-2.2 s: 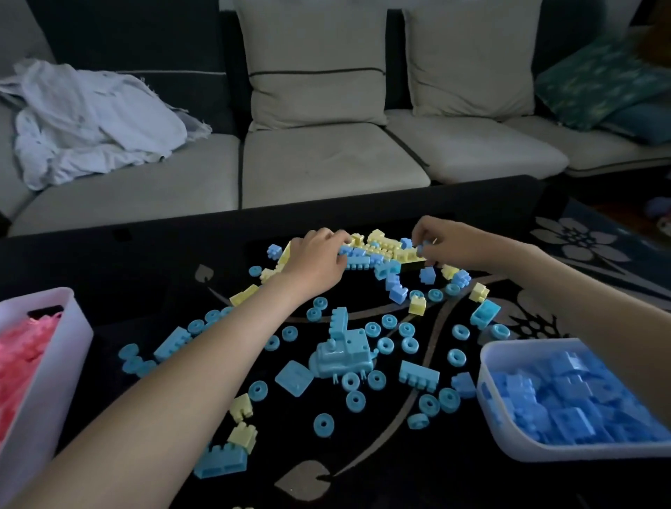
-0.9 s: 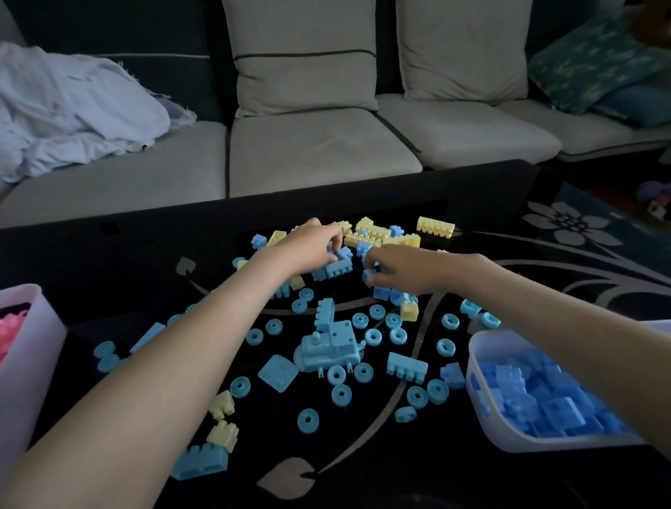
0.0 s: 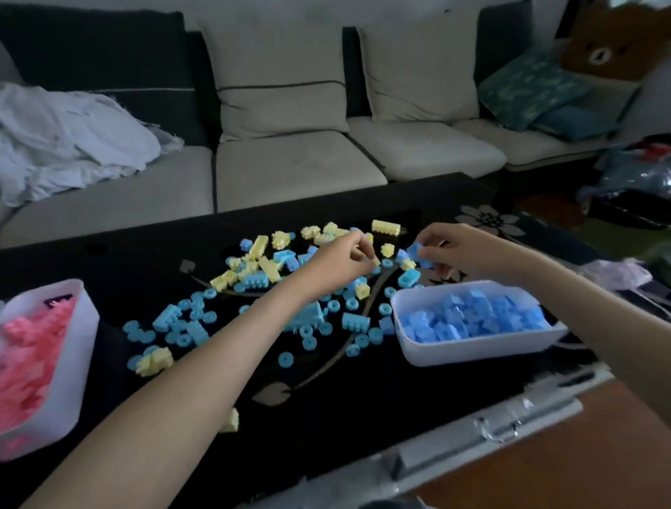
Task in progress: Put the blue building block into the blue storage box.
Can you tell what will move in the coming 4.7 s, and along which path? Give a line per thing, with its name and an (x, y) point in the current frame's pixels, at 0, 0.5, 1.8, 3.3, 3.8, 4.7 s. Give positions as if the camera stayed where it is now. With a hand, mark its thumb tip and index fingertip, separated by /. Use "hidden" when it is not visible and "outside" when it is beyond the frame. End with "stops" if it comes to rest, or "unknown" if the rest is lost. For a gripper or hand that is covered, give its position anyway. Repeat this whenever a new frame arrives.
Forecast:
handful of blue blocks: (418, 254) (503, 297) hidden hidden hidden hidden
handful of blue blocks: (377, 272) (440, 295) hidden hidden hidden hidden
small blue block: hidden hidden hidden (353, 264) (456, 264) hidden
handful of small blue blocks: hidden hidden hidden (296, 267) (373, 271) (301, 267)
left hand: (376, 262)/(373, 258) (454, 298)/(455, 293) (362, 272)/(353, 266) (286, 260)/(293, 259) (371, 267)/(378, 263) (288, 255)/(302, 254)
right hand: (416, 253)/(414, 252) (490, 298)/(479, 291) (404, 289)/(394, 252) (346, 271)/(346, 273) (439, 274)/(439, 274) (372, 262)/(363, 253)

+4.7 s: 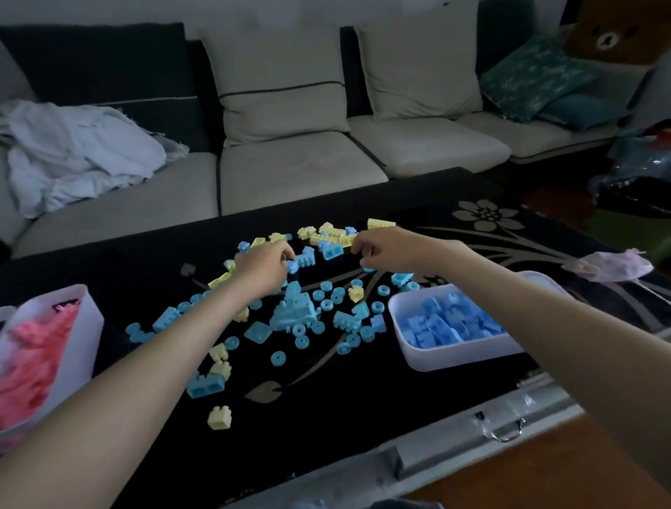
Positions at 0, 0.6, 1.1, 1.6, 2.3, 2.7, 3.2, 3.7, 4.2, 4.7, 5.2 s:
handful of small blue blocks: (291, 267) (293, 265) hidden hidden hidden (378, 247) (421, 307) hidden hidden hidden hidden
handful of small blue blocks: (325, 246) (325, 246) (318, 243) (331, 238) (349, 230) (411, 243) (497, 292) hidden hidden hidden hidden
small blue block: hidden hidden hidden hidden hidden hidden hidden hidden (372, 227) (302, 252) (304, 262)
left hand: (278, 255)/(293, 254) (293, 257)/(291, 251) (287, 253)/(281, 258) (291, 231)/(293, 232) (309, 233)/(305, 236) (397, 252)/(390, 253) (425, 305)/(433, 300) (325, 266)/(345, 268) (275, 242)/(287, 242) (236, 255)/(253, 245) (230, 250)/(234, 251)
right hand: (359, 259)/(351, 251) (339, 242)/(324, 230) (312, 248)/(311, 245) (337, 212)/(337, 212) (341, 229)/(345, 232) (403, 234)/(399, 236) (475, 301)/(463, 270) (412, 246)/(390, 233) (370, 229)/(366, 229) (301, 252)/(297, 254) (300, 260)/(297, 263)

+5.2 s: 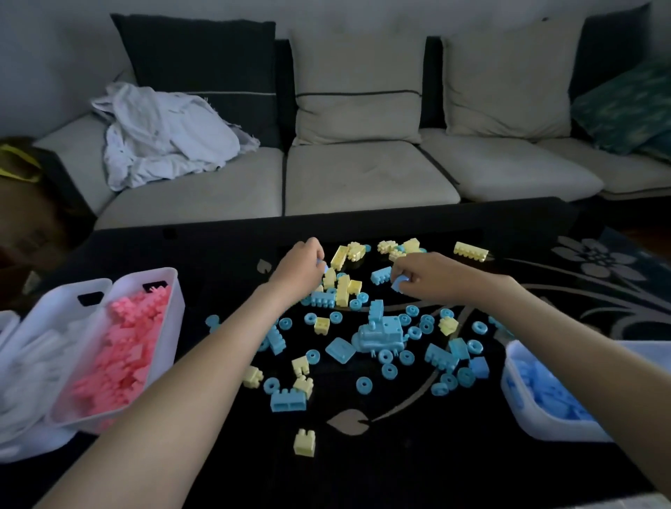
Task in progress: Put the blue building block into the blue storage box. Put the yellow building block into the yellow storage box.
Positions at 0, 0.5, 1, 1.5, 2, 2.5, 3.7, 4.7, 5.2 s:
white storage box of blue blocks: (566, 394) (566, 394) (611, 389) (528, 332) (251, 264) (185, 284) (203, 295) (165, 343) (165, 343)
white storage box for yellow blocks: (6, 325) (6, 325) (6, 325) (6, 325) (6, 325) (6, 325) (6, 325) outside outside
small blue block: (399, 282) (582, 341) hidden hidden hidden hidden hidden hidden hidden
left hand: (319, 256)/(321, 257) (557, 340)/(552, 323) (554, 355)/(534, 319) (471, 326)/(457, 315) (217, 292)/(217, 289) (160, 316)/(160, 306) (208, 315)/(160, 295) outside outside
right hand: (396, 280)/(390, 282) (583, 343)/(586, 344) (601, 369)/(572, 339) (578, 306)/(568, 274) (296, 305)/(317, 265) (206, 365)/(222, 321) (265, 338)/(269, 310) (14, 430)/(17, 394) (55, 389)/(32, 297)

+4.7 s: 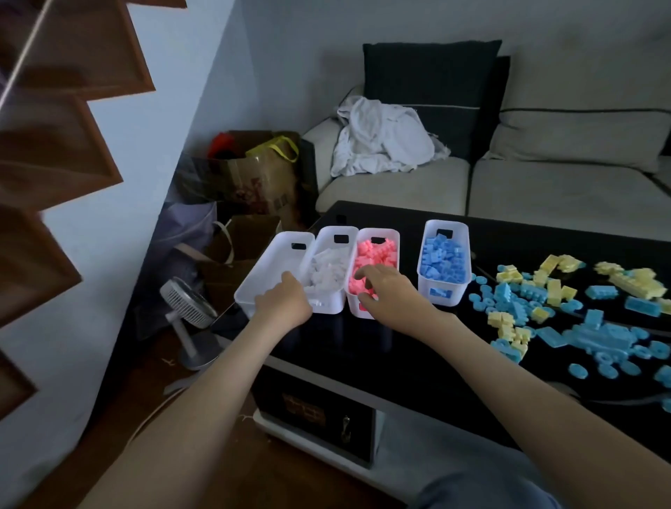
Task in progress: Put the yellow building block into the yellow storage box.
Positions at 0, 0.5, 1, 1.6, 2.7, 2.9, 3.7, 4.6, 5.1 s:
white storage box for yellow blocks: (275, 269) (287, 222) (576, 262) (510, 219) (249, 283) (248, 271) (591, 286) outside outside
empty white storage box: (273, 281) (287, 237) (569, 280) (508, 256) (271, 305) (271, 306) (261, 294) stops
left hand: (301, 300)/(289, 283) (305, 245)/(297, 233) (513, 291)/(520, 272) (449, 267)/(458, 262) (258, 282)/(252, 281) (256, 276)/(250, 274) (531, 300)/(535, 293) (561, 343)/(575, 337) (477, 346)/(494, 329)
right hand: (359, 291)/(355, 274) (389, 275)/(393, 221) (574, 266)/(562, 266) (515, 267)/(529, 215) (283, 324)/(278, 280) (275, 324)/(287, 293) (585, 302)/(587, 309) outside (506, 380)/(510, 344)

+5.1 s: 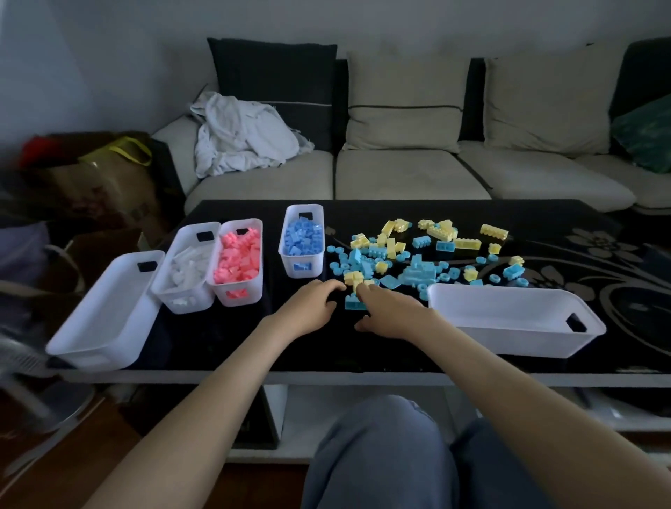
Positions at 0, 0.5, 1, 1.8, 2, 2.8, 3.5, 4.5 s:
small yellow block: hidden hidden hidden (359, 279) (363, 277) (485, 320) hidden hidden
handful of yellow blocks: (356, 280) (362, 287) (352, 278) (381, 269) (402, 267) (511, 322) (497, 329) (497, 329)
left hand: (333, 302)/(345, 285) (330, 300)/(336, 296) (317, 282)/(328, 276) (350, 276)/(356, 260) (352, 273)/(361, 256) (486, 316)/(491, 308) (353, 248)/(364, 244) (365, 242)/(373, 233)
right hand: (355, 322)/(357, 293) (369, 299)/(371, 282) (353, 300)/(348, 285) (383, 276)/(388, 278) (401, 264)/(402, 263) (519, 318)/(510, 307) (419, 258)/(413, 252) (401, 234)/(396, 233)

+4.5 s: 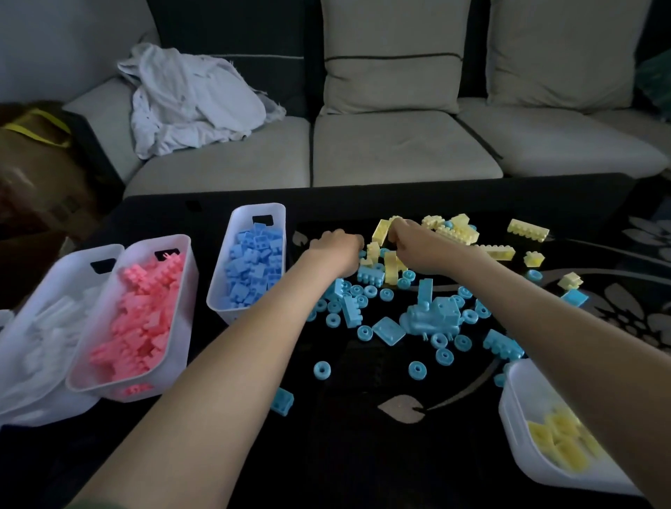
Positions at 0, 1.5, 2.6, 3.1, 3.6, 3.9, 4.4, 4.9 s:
handful of yellow blocks: (393, 262) (643, 347) (633, 436) stops
small yellow block: (534, 259) (534, 259) (534, 259) (534, 259) (561, 262) (635, 310) hidden hidden
small yellow block: (510, 311) (510, 311) (510, 311) (514, 306) (558, 337) (600, 367) hidden hidden
left hand: (349, 258)/(360, 242) (577, 366)/(587, 354) (486, 276)/(490, 268) (529, 306)/(521, 291) (539, 289)/(535, 283) (629, 359)/(616, 345) (581, 363)/(564, 363) (437, 338)/(430, 338)
right hand: (401, 246)/(394, 242) (633, 369)/(624, 345) (605, 289)/(594, 256) (548, 277)/(547, 260) (560, 265)/(549, 257) (627, 323)/(615, 307) (580, 335)/(573, 334) (523, 347)/(519, 340)

